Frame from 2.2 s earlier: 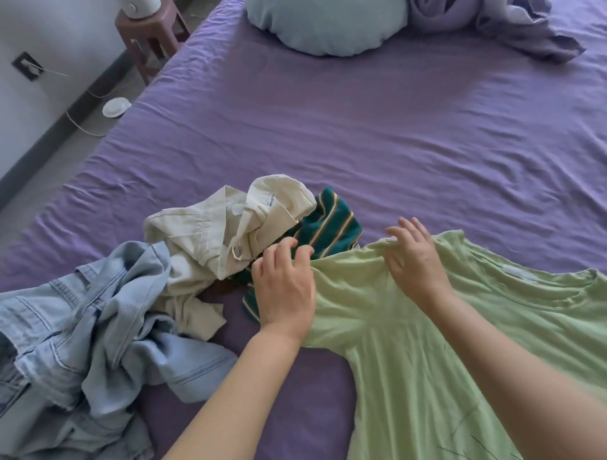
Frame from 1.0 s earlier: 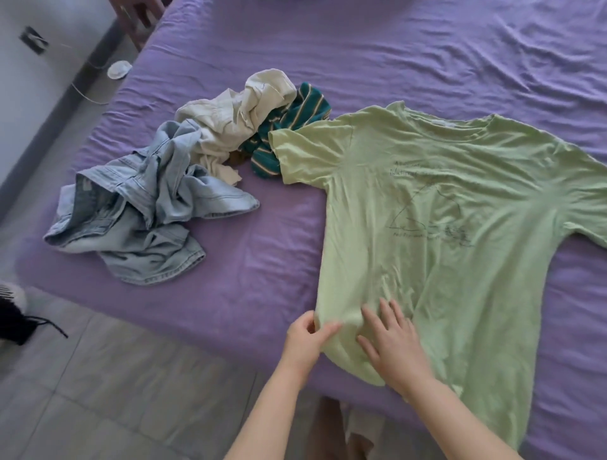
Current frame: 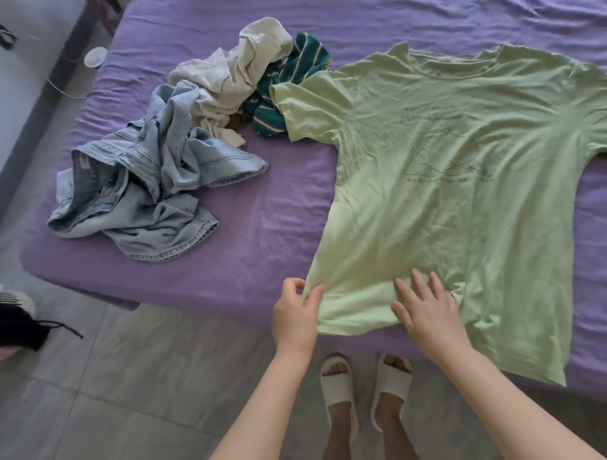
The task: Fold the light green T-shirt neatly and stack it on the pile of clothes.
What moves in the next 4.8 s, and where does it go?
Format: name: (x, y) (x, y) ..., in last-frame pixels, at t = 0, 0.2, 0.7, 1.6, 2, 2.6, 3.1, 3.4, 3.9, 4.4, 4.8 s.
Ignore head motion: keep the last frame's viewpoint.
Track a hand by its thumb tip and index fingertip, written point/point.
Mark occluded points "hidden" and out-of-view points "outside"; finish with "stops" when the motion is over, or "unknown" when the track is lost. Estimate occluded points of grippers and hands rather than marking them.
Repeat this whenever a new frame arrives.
light green T-shirt: (453, 194) (450, 198) (444, 198) (461, 205) (445, 205) (421, 203) (421, 203) (428, 190) (450, 163) (457, 173) (473, 168)
left hand: (318, 284)/(307, 287) (306, 292)/(293, 286) (467, 317)/(475, 309) (525, 318)/(534, 298) (552, 353)/(555, 324) (545, 248)/(539, 234) (575, 162)/(584, 139) (588, 153)/(593, 132) outside/(600, 103) (556, 88)/(531, 87) (499, 92)/(486, 70)
right hand: (392, 299)/(396, 274) (408, 310)/(409, 287) (533, 338)/(561, 328) outside outside outside outside outside outside (550, 158)/(563, 129) (538, 136)/(535, 133)

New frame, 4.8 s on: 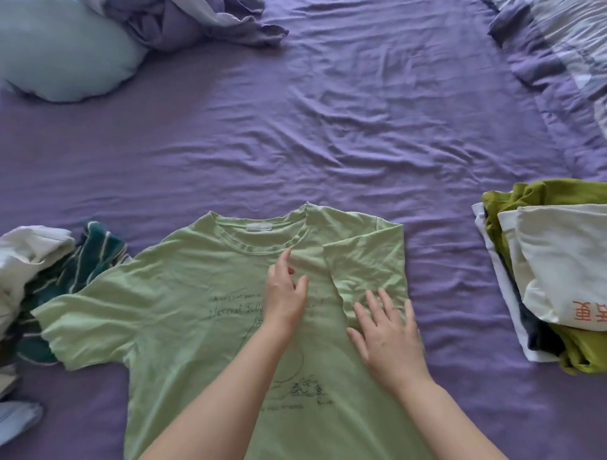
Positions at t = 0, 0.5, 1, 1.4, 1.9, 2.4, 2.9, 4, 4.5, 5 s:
light green T-shirt: (285, 384) (291, 364) (251, 360) (244, 371) (300, 364) (302, 368) (302, 368) (291, 377) (283, 352) (282, 341)
left hand: (303, 274)/(288, 246) (112, 343)/(67, 337) (75, 320)/(72, 329) (114, 288)/(125, 283) (185, 311)/(178, 282) (218, 427)/(213, 379) outside outside (219, 391)/(227, 351) (227, 288)/(228, 286)
right hand: (349, 328)/(356, 308) (191, 358)/(191, 323) (137, 329)/(143, 291) (171, 294)/(182, 281) (198, 337)/(197, 304) (245, 453)/(243, 409) outside outside (288, 382)/(297, 351) (302, 285)/(304, 282)

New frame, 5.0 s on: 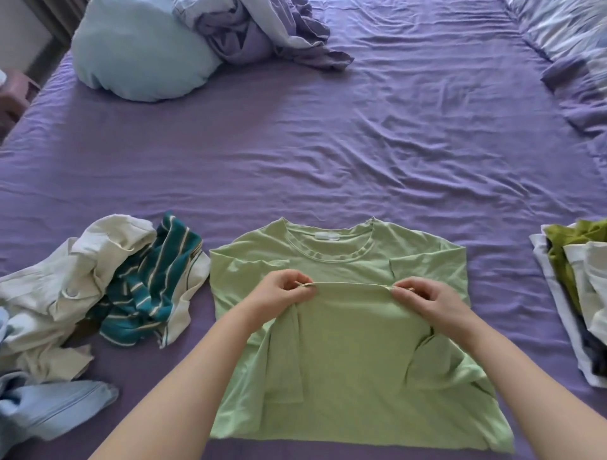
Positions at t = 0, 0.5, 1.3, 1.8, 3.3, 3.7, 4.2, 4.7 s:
light green T-shirt: (346, 346) (350, 322) (342, 314) (345, 321) (329, 306) (332, 319) (337, 319) (339, 317)
left hand: (314, 291)/(316, 289) (299, 225)/(299, 220) (408, 273)/(401, 245) (361, 297)/(360, 267) (220, 337)/(199, 319) (207, 364)/(195, 395) (339, 398)/(344, 357) (427, 381)/(449, 362)
right hand: (389, 294)/(388, 291) (390, 229)/(388, 225) (474, 248)/(471, 248) (383, 292)/(385, 261) (244, 333)/(255, 306) (280, 374)/(291, 355) (429, 387)/(420, 364) (487, 376)/(485, 370)

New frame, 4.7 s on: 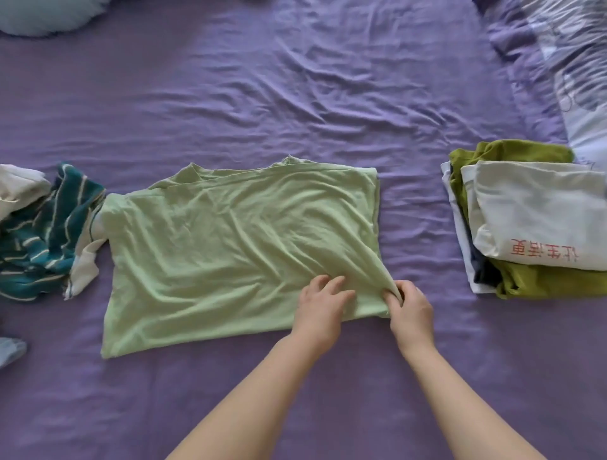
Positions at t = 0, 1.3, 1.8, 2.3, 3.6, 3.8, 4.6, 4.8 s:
light green T-shirt: (247, 254) (247, 251) (186, 260) (182, 261) (219, 375) (212, 342) (227, 311) (232, 316)
left hand: (332, 305)/(354, 286) (339, 221)/(340, 218) (103, 197)/(158, 198) (136, 270)/(123, 260) (156, 435)/(127, 424) (146, 395)/(126, 386) (182, 308)/(151, 309) (184, 300)/(182, 312)
right hand: (385, 295)/(385, 290) (344, 246)/(356, 204) (145, 248)/(149, 189) (148, 292)/(130, 258) (313, 385)/(325, 370) (305, 341)/(305, 333) (267, 288)/(291, 271) (269, 284)/(281, 293)

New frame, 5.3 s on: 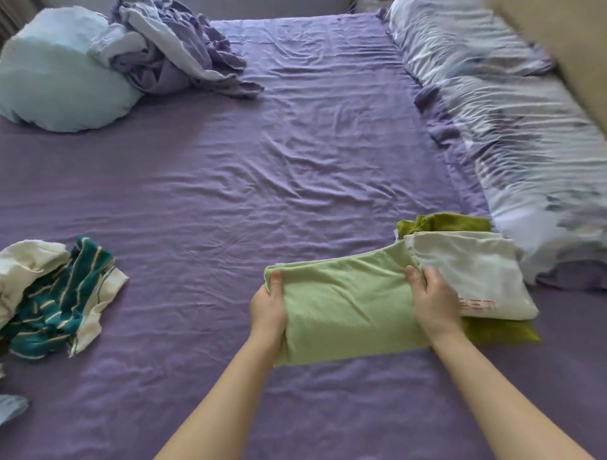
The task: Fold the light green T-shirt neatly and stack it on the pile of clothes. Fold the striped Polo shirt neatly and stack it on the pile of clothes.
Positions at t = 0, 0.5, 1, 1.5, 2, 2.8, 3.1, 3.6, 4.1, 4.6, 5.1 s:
light green T-shirt: (346, 305) (477, 270) (463, 269) (455, 273) stops
green striped polo shirt: (64, 302) (64, 302) (64, 302) (64, 302) (64, 302) (64, 302) (64, 302) (77, 292) (98, 295) outside outside
left hand: (276, 268)/(290, 291) (426, 238)/(416, 236) (449, 276)/(428, 246) (381, 330)/(364, 312) outside outside outside (36, 346)/(48, 332) (56, 329)/(68, 316) outside unknown
right hand: (409, 266)/(416, 285) (532, 255)/(530, 246) (460, 272)/(478, 251) (408, 315)/(416, 296) outside outside outside (83, 317)/(91, 298) (89, 289)/(92, 275) outside unknown

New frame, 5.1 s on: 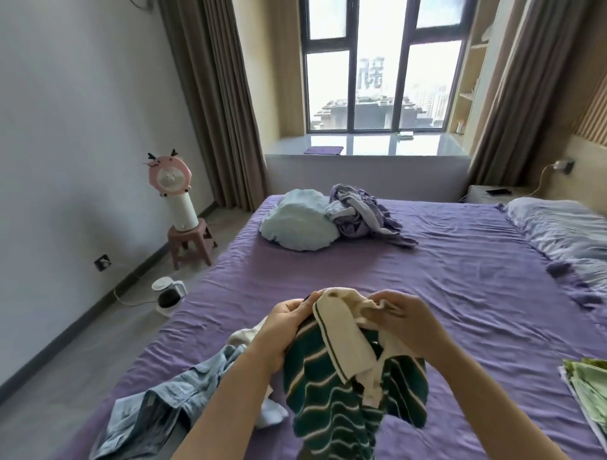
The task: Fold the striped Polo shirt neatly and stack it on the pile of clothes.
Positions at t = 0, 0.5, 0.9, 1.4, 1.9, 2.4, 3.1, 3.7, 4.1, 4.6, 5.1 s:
green striped polo shirt: (346, 384) outside outside outside (501, 427) (459, 439) (452, 448) (414, 428) (414, 416) (415, 420) (412, 413)
left hand: (323, 295)/(329, 310) (287, 367)/(313, 382) (310, 400)/(327, 397) (433, 450)/(452, 443) (474, 300)/(467, 316) (421, 323)/(404, 331) (392, 342)/(382, 353) (384, 352)/(380, 355) (380, 332)/(375, 335) (450, 367)/(452, 365) (436, 357)/(437, 354)
right hand: (361, 313)/(362, 303) (327, 352)/(318, 335) (392, 386)/(376, 365) (581, 356)/(563, 358) outside (589, 389)/(603, 400) (512, 366)/(526, 389) (461, 379)/(463, 381) (449, 353)/(460, 357) (457, 382)/(459, 371) (468, 394)/(463, 372)

